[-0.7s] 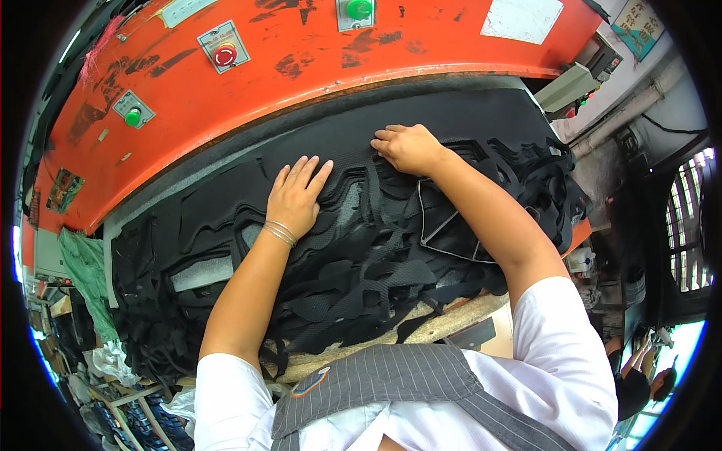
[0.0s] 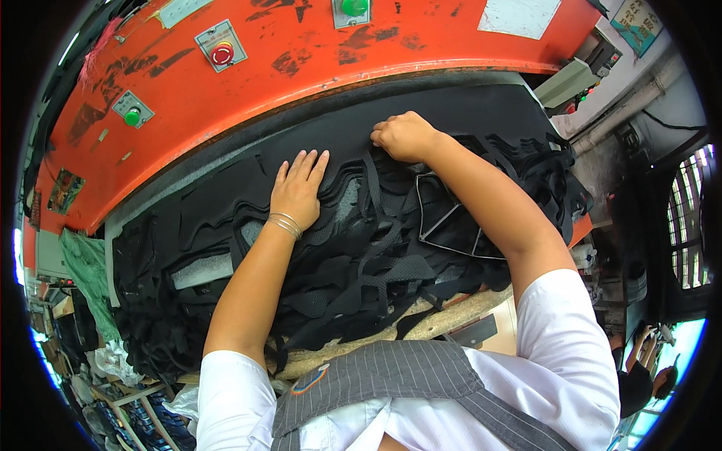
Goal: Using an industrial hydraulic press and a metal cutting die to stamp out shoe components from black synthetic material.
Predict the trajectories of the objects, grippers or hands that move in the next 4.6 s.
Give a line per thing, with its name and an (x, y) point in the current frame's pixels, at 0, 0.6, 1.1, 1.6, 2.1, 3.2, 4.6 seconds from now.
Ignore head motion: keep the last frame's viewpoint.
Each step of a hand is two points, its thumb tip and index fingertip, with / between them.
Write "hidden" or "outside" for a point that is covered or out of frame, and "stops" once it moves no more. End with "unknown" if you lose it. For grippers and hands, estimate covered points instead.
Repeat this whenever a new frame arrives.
metal cutting die frame: (453, 216) (453, 216) (453, 216) (453, 216) (453, 216) (349, 141) (317, 163)
left hand: (311, 191)/(327, 152) (311, 193)/(325, 153) (310, 188)/(327, 149) (319, 199)/(329, 164) (322, 202)/(322, 174) (301, 205)/(288, 188) (299, 203)/(288, 192)
right hand: (384, 146)/(382, 144) (383, 150)/(385, 145) (385, 151)/(374, 137) (388, 163)/(378, 146) (404, 172)/(402, 145) (394, 183)/(372, 168) (275, 168)/(275, 166)

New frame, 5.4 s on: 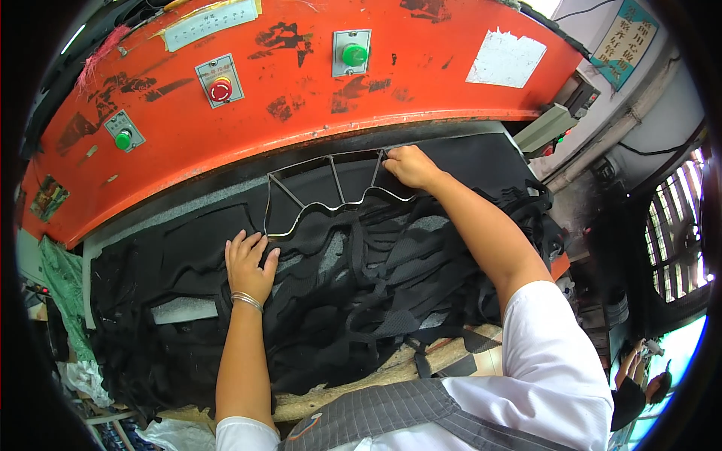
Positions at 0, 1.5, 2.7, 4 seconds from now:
metal cutting die frame: (336, 184) (341, 189) (342, 182) (278, 202)
left hand: (275, 253)/(264, 240) (293, 250)/(280, 237) (292, 238)/(278, 227) (114, 147)/(87, 158)
right hand: (385, 163)/(392, 165) (407, 206)/(398, 164) (405, 200)/(397, 161) (354, 94)/(365, 90)

